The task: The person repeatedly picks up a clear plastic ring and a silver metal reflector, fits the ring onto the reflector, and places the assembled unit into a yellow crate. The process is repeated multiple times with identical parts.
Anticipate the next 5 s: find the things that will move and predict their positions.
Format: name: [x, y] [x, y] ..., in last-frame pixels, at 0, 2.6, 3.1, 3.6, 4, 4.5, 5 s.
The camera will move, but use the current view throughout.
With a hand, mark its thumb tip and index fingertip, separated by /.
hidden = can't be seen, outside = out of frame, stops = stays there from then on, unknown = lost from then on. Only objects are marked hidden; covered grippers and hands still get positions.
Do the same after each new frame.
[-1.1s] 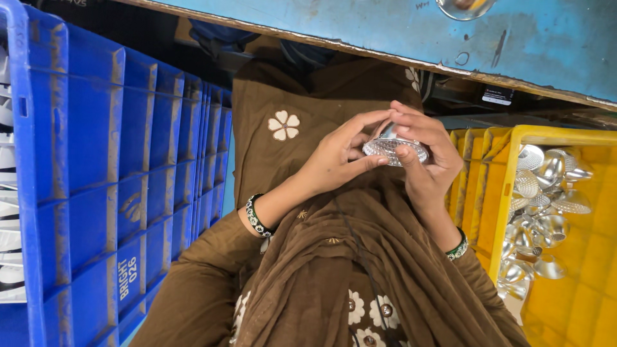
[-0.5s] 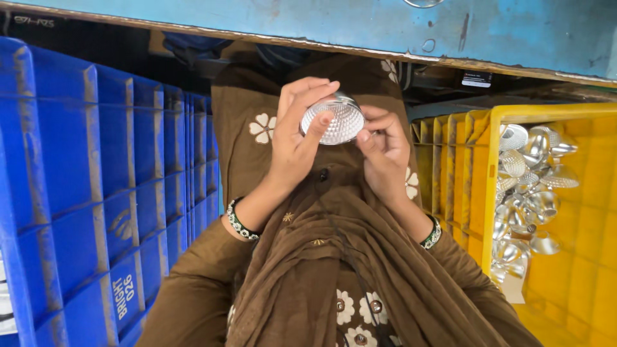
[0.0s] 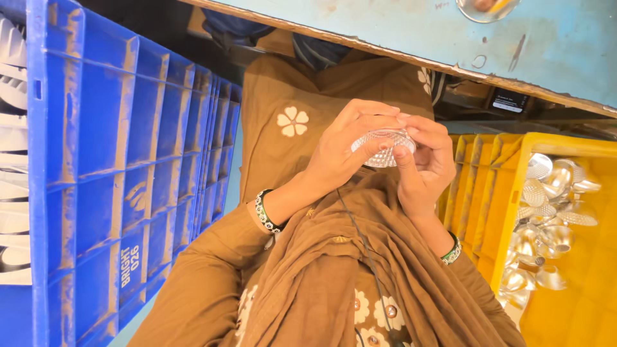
silver metal reflector: [487, 9] [487, 9] [487, 9] [487, 9] outside [516, 58] [474, 55]
clear plastic ring: hidden hidden hidden hidden [374, 148] [406, 129] [409, 156]
right hand: [396, 148]/[410, 133] [570, 142]/[574, 142] [534, 133]/[539, 130] [522, 67]/[561, 45] [500, 10]/outside [554, 87]/[519, 80] [508, 90]/[477, 90]

